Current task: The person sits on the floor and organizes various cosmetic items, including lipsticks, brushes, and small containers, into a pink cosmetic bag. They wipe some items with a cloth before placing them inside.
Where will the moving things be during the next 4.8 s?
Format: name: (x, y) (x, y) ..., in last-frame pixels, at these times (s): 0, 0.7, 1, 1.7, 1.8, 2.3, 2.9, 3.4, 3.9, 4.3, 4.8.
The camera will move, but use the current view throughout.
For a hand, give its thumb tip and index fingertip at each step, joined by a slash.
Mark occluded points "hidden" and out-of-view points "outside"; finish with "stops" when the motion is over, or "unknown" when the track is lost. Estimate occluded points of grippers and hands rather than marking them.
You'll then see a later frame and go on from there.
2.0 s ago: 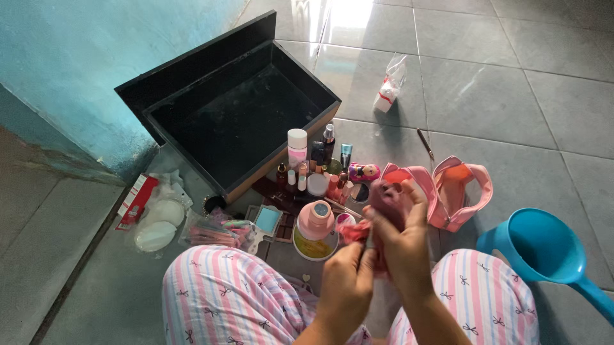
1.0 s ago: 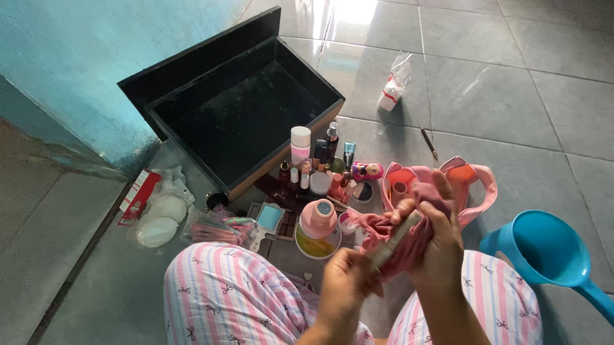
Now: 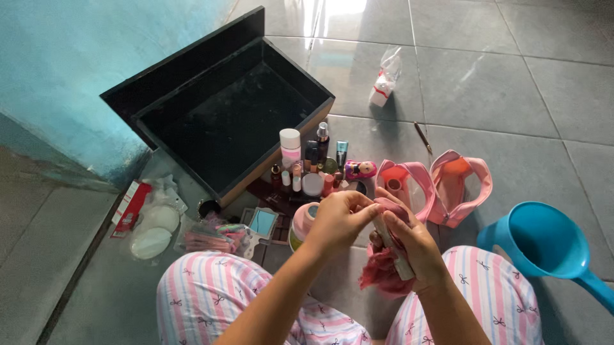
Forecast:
dusty pink cloth: (386, 259) (383, 274) (384, 276) (383, 269) (383, 269) (383, 269) (383, 269) (383, 269) (383, 293) (375, 244) (295, 273)
slim beige cosmetic tube: (393, 247) (335, 193) (333, 202) hidden hidden hidden (330, 206) stops
small round pink jar: hidden hidden (399, 209) (399, 209) (398, 208) (397, 204) (395, 199) (357, 237) (331, 257) (305, 252) (302, 237)
left hand: (381, 207)/(376, 206) (338, 179)/(332, 177) (333, 192)/(331, 189) (332, 204)/(337, 199) (333, 205)/(336, 201) (364, 196)/(354, 183) (362, 214)/(374, 214) (325, 230)/(348, 229) (299, 241)/(330, 230) (278, 231)/(325, 241) (267, 224)/(311, 225)
right hand: (387, 215)/(379, 190) (372, 231)/(375, 211) (368, 236)/(368, 217) (409, 200)/(404, 193) (404, 198)/(399, 195) (395, 210)/(397, 207) (415, 194)/(408, 188) (395, 213)/(383, 204) (360, 264)/(361, 254) (396, 249)/(375, 193) (296, 273)/(283, 249)

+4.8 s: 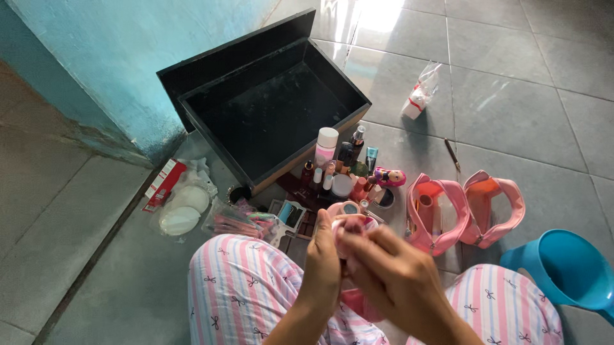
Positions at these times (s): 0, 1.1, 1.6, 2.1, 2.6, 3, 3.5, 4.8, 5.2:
dusty pink cloth: (357, 259) (354, 254) (357, 254) (356, 248) (396, 298) (406, 295) (402, 302) stops
small round pink jar: (349, 230) (352, 245) (356, 248) (351, 251) (386, 266) (390, 273) (376, 253) (370, 225) (370, 225)
bunch of gold and orange makeup pencils: (415, 205) (415, 205) (415, 205) (415, 205) (415, 205) (415, 205) (415, 205) (417, 209) (435, 217)
left hand: (316, 214)/(357, 220) (338, 225)/(375, 239) (343, 232)/(377, 246) (346, 227)/(368, 247) (380, 250)/(383, 253) (395, 275)/(385, 250) (380, 247)/(372, 238) (402, 254)/(394, 234) (411, 244)/(415, 239)
right hand: (353, 260)/(343, 236) (362, 282)/(356, 262) (369, 282)/(360, 263) (360, 280)/(356, 260) (399, 259)/(388, 238) (405, 263)/(390, 249) (397, 242)/(385, 247) (418, 212)/(429, 209) (445, 222)/(434, 219)

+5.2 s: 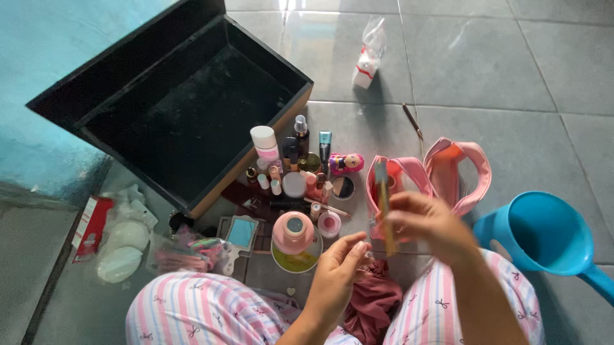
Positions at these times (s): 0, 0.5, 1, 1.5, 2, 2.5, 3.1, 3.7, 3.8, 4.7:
dusty pink cloth: (372, 301) (360, 301) (358, 261) (337, 270) (363, 246) (338, 281) (343, 319) (365, 289) (364, 287) (388, 254)
bunch of gold and orange makeup pencils: (385, 208) (319, 231) (312, 246) (317, 251) (333, 273) (319, 245) (261, 233) hidden hidden (343, 166)
left hand: (361, 248)/(367, 238) (317, 265)/(327, 248) (303, 273)/(322, 268) (316, 287)/(321, 259) (343, 302)/(311, 251) (311, 263)/(299, 239) (185, 185)/(218, 182) (361, 180)/(357, 169) (362, 179)/(360, 168) (343, 178)/(338, 176)
right hand: (394, 214)/(386, 209) (365, 288)/(362, 264) (389, 241)/(370, 201) (344, 248)/(336, 220) (363, 210)/(354, 203) (318, 279)/(332, 211) (334, 312)/(321, 269) (356, 287)/(355, 262) (355, 286)/(351, 263) (386, 242)/(377, 219)

